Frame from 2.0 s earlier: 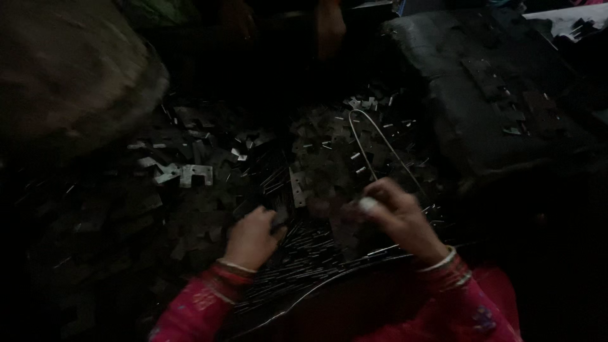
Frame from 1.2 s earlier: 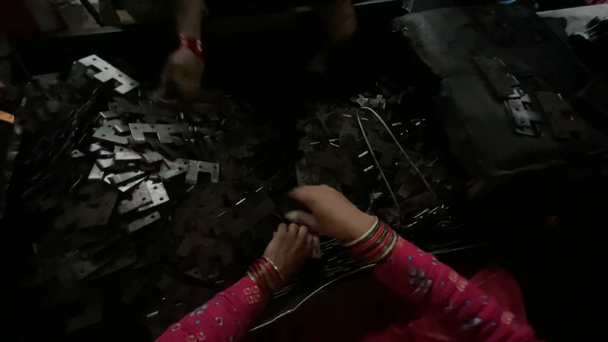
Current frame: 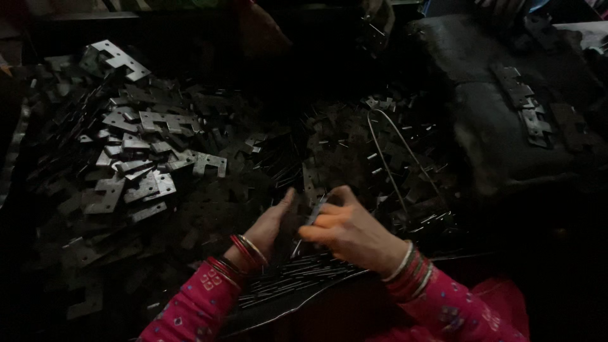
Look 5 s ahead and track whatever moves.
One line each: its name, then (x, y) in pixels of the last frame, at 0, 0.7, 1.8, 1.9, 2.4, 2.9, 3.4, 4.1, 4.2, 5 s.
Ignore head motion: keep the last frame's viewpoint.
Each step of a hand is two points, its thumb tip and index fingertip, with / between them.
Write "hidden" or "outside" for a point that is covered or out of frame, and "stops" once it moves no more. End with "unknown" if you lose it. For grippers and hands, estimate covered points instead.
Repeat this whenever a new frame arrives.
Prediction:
notched steel hinge leaf: (291, 223) (289, 207) (291, 210) (291, 214) (329, 208) (506, 73) (514, 74) hidden hidden hidden
notched steel hinge leaf: (314, 211) (305, 213) (305, 208) (305, 209) (340, 204) (524, 73) (526, 75) hidden hidden hidden
notched steel hinge leaf: hidden hidden hidden hidden hidden (276, 173) (283, 184) (321, 232) (325, 242) (256, 193)
notched steel hinge leaf: hidden hidden hidden hidden hidden hidden hidden hidden (346, 181) (324, 184)
left hand: (292, 188)/(315, 210) (275, 182)/(304, 195) (279, 182)/(309, 189) (277, 180)/(311, 189) (283, 228)/(282, 220) (259, 181)/(256, 162) (283, 190)/(290, 170) (313, 241)/(313, 232) (316, 243)/(317, 238) (268, 177)/(274, 183)
right hand: (321, 234)/(304, 230) (292, 231)/(306, 209) (311, 216)/(311, 211) (307, 222)/(303, 215) (336, 214)/(333, 206) (505, 86)/(517, 82) (403, 143)/(411, 131) (334, 199)/(345, 185) (344, 183)/(350, 173) (333, 183)/(336, 176)

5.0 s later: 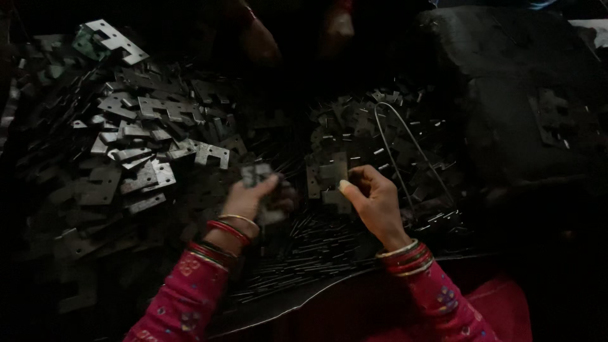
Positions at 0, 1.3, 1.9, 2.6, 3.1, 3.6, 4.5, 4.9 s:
notched steel hinge leaf: (263, 190) (325, 196) (510, 93) (526, 91) hidden hidden hidden hidden
notched steel hinge leaf: (333, 182) (340, 193) (526, 89) (539, 92) hidden hidden hidden hidden
notched steel hinge leaf: hidden hidden (245, 147) (299, 195) (343, 212) (251, 171) (295, 200) (297, 198)
notched steel hinge leaf: hidden hidden hidden hidden hidden (328, 216) (305, 191) (311, 198)
left hand: (275, 174)/(281, 180) (270, 219)/(269, 213) (234, 156)/(232, 136) (314, 207)/(314, 203) (322, 240)/(326, 233) (263, 162)/(273, 166) (290, 173)/(316, 192) (298, 179)/(317, 188)
right hand: (341, 182)/(344, 175) (334, 207)/(331, 197) (524, 94)/(536, 92) (384, 204)/(379, 201) (376, 206)/(387, 203) (343, 228)/(347, 213) (305, 198)/(301, 185) (309, 214)/(307, 204)

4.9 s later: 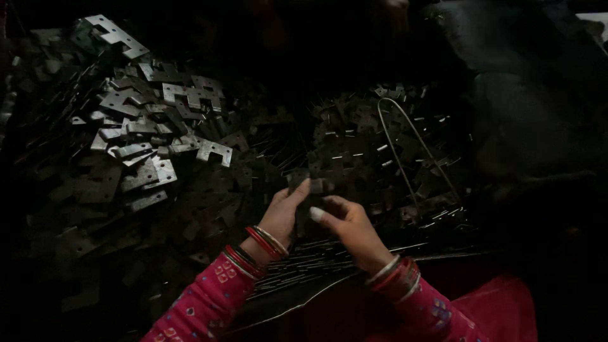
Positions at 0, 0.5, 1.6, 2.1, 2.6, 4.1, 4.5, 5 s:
notched steel hinge leaf: (302, 198) (318, 194) (547, 90) hidden hidden hidden hidden hidden
notched steel hinge leaf: (316, 198) (332, 192) (560, 91) hidden hidden hidden hidden hidden
notched steel hinge leaf: hidden hidden (302, 203) (229, 132) (340, 220) (301, 197) (346, 185) (543, 84)
notched steel hinge leaf: hidden hidden hidden (331, 183) (384, 187) (316, 192) (360, 180) (559, 83)
left hand: (302, 178)/(321, 187) (260, 224)/(256, 217) (295, 207)/(291, 193) (233, 151)/(227, 128) (330, 230)/(342, 216) (292, 174)/(310, 177) (301, 211)/(306, 197) (306, 196)/(304, 194)
right hand: (313, 213)/(311, 203) (332, 204)/(328, 197) (432, 129)/(442, 124) (333, 179)/(347, 184) (396, 187)/(388, 180) (322, 213)/(321, 198) (361, 192)/(357, 183) (542, 97)/(558, 82)

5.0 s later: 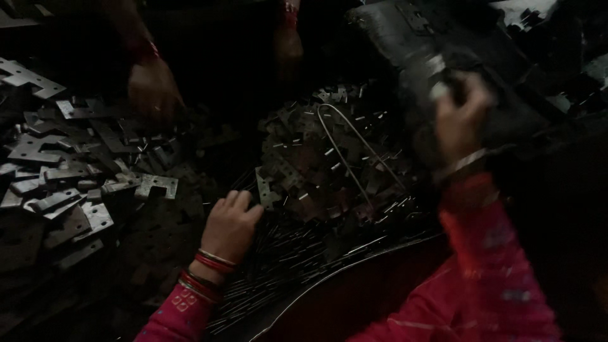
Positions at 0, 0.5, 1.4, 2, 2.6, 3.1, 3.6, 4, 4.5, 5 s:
notched steel hinge leaf: (448, 72) (435, 69) (435, 69) (435, 69) hidden hidden hidden hidden hidden hidden
notched steel hinge leaf: hidden (228, 193) (208, 209) (214, 198) (194, 199) (224, 218) (252, 216) (271, 198) (427, 61) (424, 71)
notched steel hinge leaf: hidden hidden hidden hidden (298, 210) (231, 216) (265, 210) (283, 193) (438, 58) (432, 70)
notched steel hinge leaf: hidden hidden hidden hidden hidden hidden hidden hidden (212, 186) (163, 154)
left hand: (257, 215)/(255, 213) (245, 197)/(235, 185) (222, 217)/(213, 205) (233, 198)/(233, 199) (221, 191)/(228, 192) (205, 191)/(242, 201) (235, 190)/(257, 200) (230, 236)/(230, 234) (201, 179)/(209, 184) (166, 197)/(158, 168)
right hand: (444, 85)/(454, 69) (329, 173)/(334, 161) (305, 219)/(312, 210) (304, 217)/(310, 210) (315, 199)/(317, 196) (247, 240)/(251, 216) (274, 222)/(271, 211) (295, 205)/(293, 194) (441, 55)/(460, 49) (277, 209)/(283, 188)

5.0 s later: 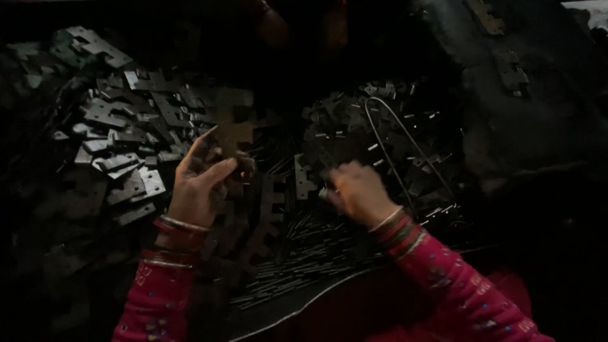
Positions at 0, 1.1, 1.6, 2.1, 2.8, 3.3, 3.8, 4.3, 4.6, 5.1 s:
notched steel hinge leaf: (233, 123) (324, 234) (226, 159) (284, 203) (308, 197) (511, 41) (523, 51) hidden hidden hidden
notched steel hinge leaf: hidden (348, 208) (351, 209) (296, 187) (320, 193) (527, 40) (535, 51) hidden hidden hidden
notched steel hinge leaf: hidden hidden hidden hidden hidden (298, 178) (240, 144) (303, 204) (322, 244) (228, 170)
left hand: (225, 166)/(220, 137) (310, 231)/(311, 226) (250, 161)/(259, 165) (277, 171)/(304, 180) (265, 220)/(261, 223) (293, 184)/(281, 167) (256, 166)/(248, 147) (304, 216)/(306, 206) (308, 245)/(306, 246) (243, 153)/(254, 154)
right hand: (322, 196)/(330, 176) (360, 195)/(366, 189) (365, 182)/(363, 184) (292, 175)/(300, 164) (322, 204)/(319, 195) (517, 58)/(527, 53) (402, 137)/(407, 127) (343, 220)/(352, 204) (352, 213)/(357, 208) (344, 176)/(348, 172)

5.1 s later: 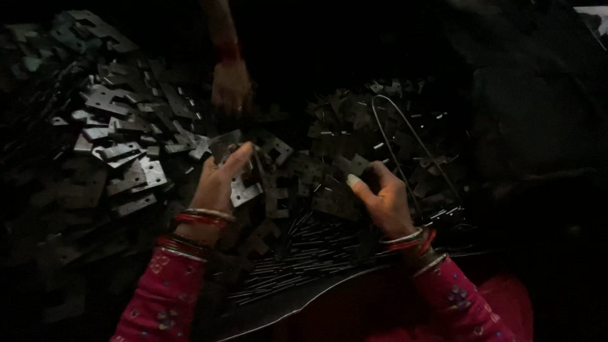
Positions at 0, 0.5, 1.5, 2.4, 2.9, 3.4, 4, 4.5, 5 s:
notched steel hinge leaf: (236, 166) (289, 204) (540, 54) (526, 77) (526, 77) hidden hidden hidden hidden
notched steel hinge leaf: (350, 181) (303, 201) (554, 53) (538, 76) (538, 76) hidden hidden hidden hidden
notched steel hinge leaf: hidden hidden (302, 189) (287, 187) (315, 232) (269, 191) (299, 199) (330, 191) (521, 62)
notched steel hinge leaf: hidden hidden hidden hidden (358, 199) (336, 188) (314, 195) (344, 188) (537, 57)
left hand: (250, 150)/(261, 151) (273, 168)/(302, 185) (290, 196)/(286, 190) (284, 181)/(292, 183) (300, 239)/(300, 237) (276, 172)/(265, 179) (293, 173)/(315, 184) (283, 210)/(285, 201) (271, 163)/(267, 167)
right hand: (351, 177)/(354, 174) (306, 188)/(304, 179) (532, 73)/(543, 67) (339, 213)/(338, 198) (356, 205)/(365, 191) (343, 187)/(345, 185) (316, 212)/(315, 200) (351, 196)/(347, 187) (547, 58)/(552, 55)

